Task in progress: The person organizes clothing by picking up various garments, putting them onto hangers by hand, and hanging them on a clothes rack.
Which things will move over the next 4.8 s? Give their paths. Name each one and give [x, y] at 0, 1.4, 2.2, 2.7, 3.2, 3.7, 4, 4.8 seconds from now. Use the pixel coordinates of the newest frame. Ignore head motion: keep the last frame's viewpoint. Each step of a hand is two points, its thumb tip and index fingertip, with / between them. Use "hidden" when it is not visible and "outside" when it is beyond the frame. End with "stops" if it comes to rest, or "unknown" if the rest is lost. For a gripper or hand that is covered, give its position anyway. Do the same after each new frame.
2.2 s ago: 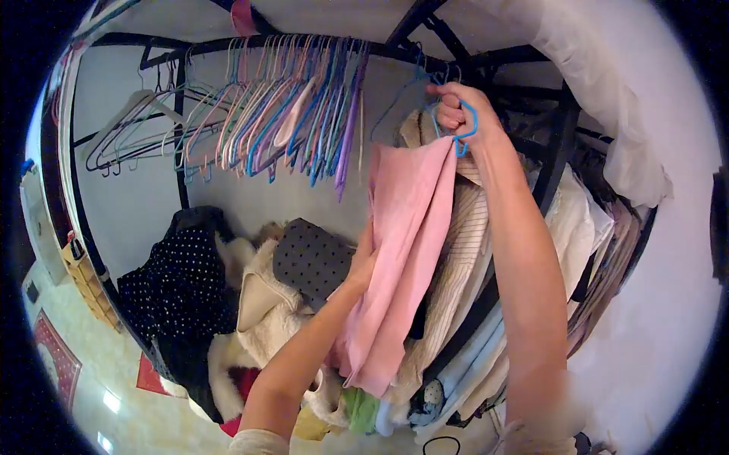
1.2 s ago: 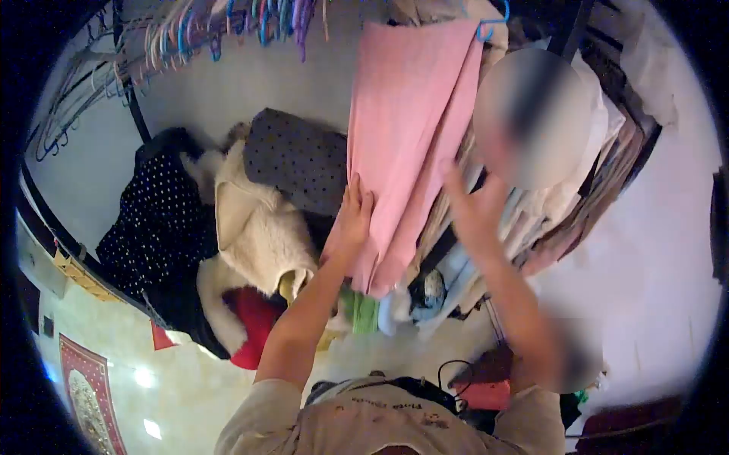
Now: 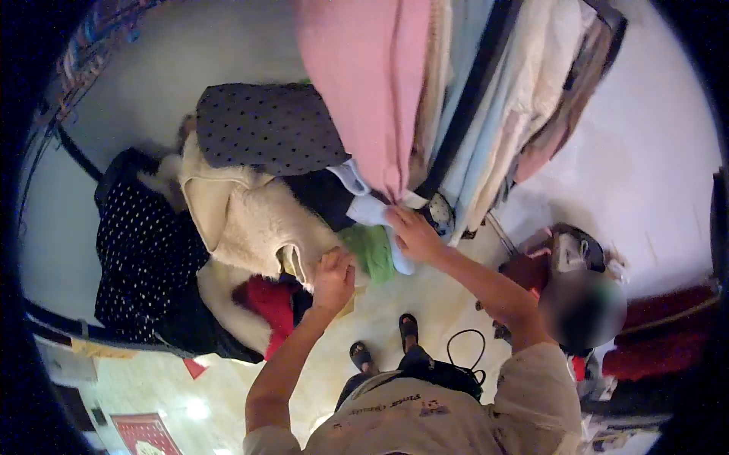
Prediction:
black lace camisole: hidden [564, 318] [564, 318] [572, 316] [574, 317] [584, 307] [584, 294] [563, 268]
left hand: [349, 269]/[352, 257] [511, 344]/[506, 346] [574, 317]/[576, 308] [586, 312]/[586, 307] [592, 317]/[589, 312] [611, 287]/[609, 289] [616, 270]/[612, 272] [578, 241]/[574, 242]
right hand: [400, 234]/[388, 215] [543, 379]/[542, 377] [581, 334]/[577, 338] [579, 336]/[576, 340] [579, 331]/[573, 341] [593, 331]/[588, 333] [596, 326]/[592, 327] [577, 324]/[581, 337]

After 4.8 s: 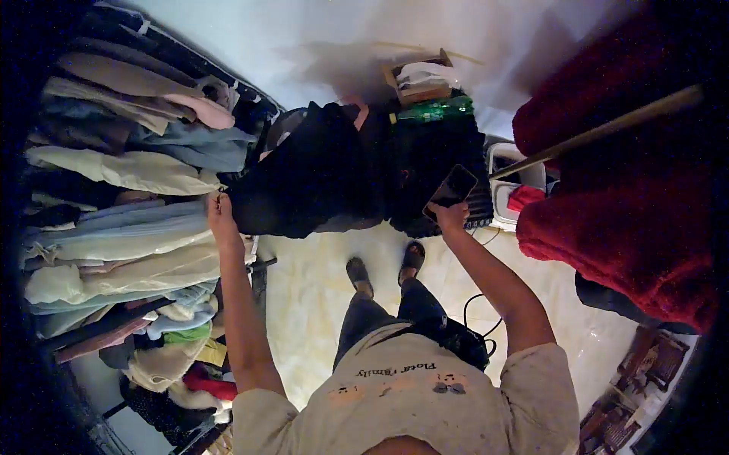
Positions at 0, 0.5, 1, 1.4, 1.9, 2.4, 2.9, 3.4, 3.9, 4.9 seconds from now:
black lace camisole: [305, 182] [305, 197] [221, 303] [188, 356] [201, 363] [179, 291] [156, 302] [129, 275] [139, 357] [166, 436]
smartphone in pink case: [451, 191] [471, 195] stops
left hand: [222, 195]/[227, 195] [220, 225]/[218, 213] [138, 325]/[135, 322] [126, 360]/[129, 357] [113, 393]/[111, 387] [189, 332]/[167, 330] [165, 321]/[162, 317] [171, 309]/[160, 295] [134, 405]/[141, 409] outside
right hand: [427, 206]/[466, 205] [392, 177]/[411, 156] [258, 183]/[260, 173] [247, 250]/[237, 216] [149, 372]/[150, 362] [76, 359]/[88, 362] [39, 289]/[51, 284] unknown

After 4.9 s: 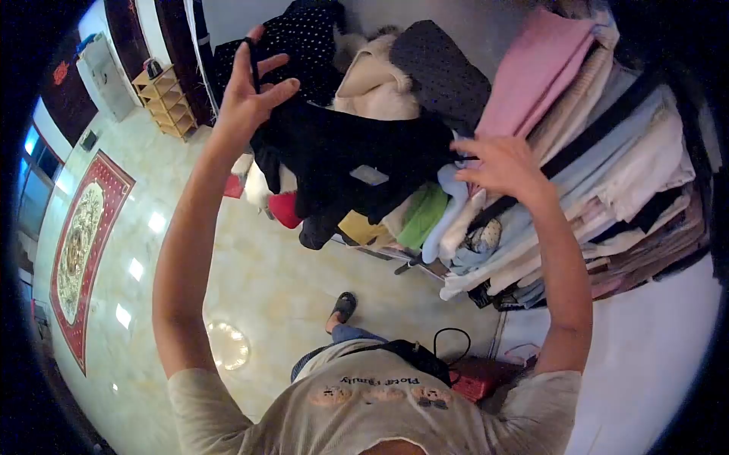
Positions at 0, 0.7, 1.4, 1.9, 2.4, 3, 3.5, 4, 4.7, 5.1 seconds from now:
black lace camisole: [353, 157] [384, 149] [332, 134] [298, 127] [321, 136] [465, 228] [465, 357] [479, 416] [523, 435] [511, 429]
left hand: [294, 77]/[259, 33] [325, 142]/[335, 134] [289, 55]/[299, 59] [277, 82]/[296, 91] [272, 56]/[291, 66] [373, 253]/[399, 237] [496, 355]/[504, 360] [475, 415]/[504, 411] [531, 426]/[546, 426] [500, 431]/[508, 432]
right hand: [468, 159]/[468, 142] [408, 33]/[407, 36] [406, 49]/[406, 55] [377, 72]/[383, 70] [408, 88]/[408, 100] [585, 262]/[583, 245] [486, 367]/[500, 360] [515, 422]/[515, 415] [505, 449]/[510, 448] [501, 440]/[508, 437]

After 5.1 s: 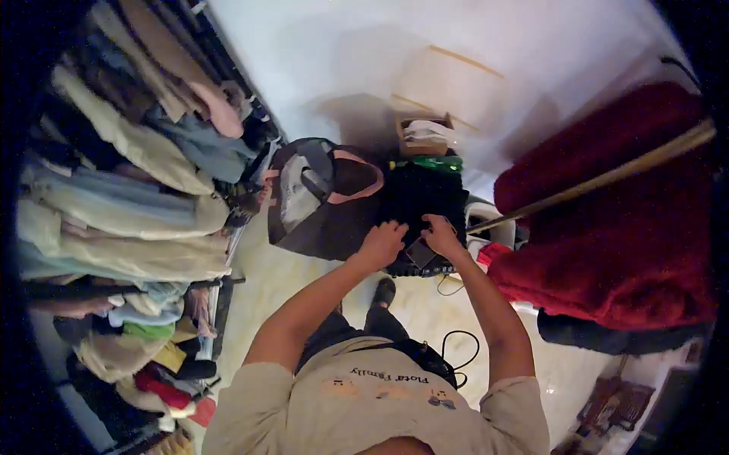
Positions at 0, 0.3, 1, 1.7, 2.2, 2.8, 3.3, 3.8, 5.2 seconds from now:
black lace camisole: [410, 210] [406, 228] [406, 228] hidden hidden hidden hidden hidden hidden
left hand: [395, 247]/[403, 229] [368, 284]/[367, 280] [248, 396]/[254, 400] unknown
right hand: [425, 231]/[425, 215] [426, 210]/[423, 203] [218, 343]/[217, 341] [118, 397]/[120, 399] unknown

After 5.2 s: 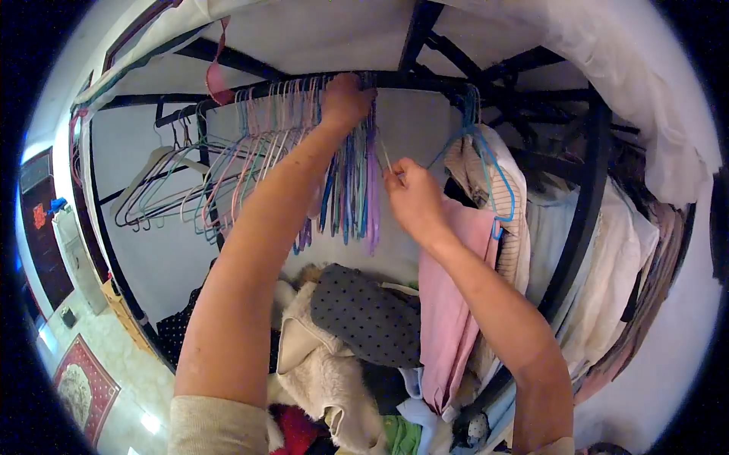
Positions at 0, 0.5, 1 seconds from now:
thin cream hanger: [387, 162] [387, 171] [384, 180]
left hand: [374, 94]/[357, 88] [370, 105]/[361, 95] [365, 142]/[364, 120]
right hand: [387, 171]/[391, 171] [406, 162]/[415, 156] [374, 160]/[380, 169]

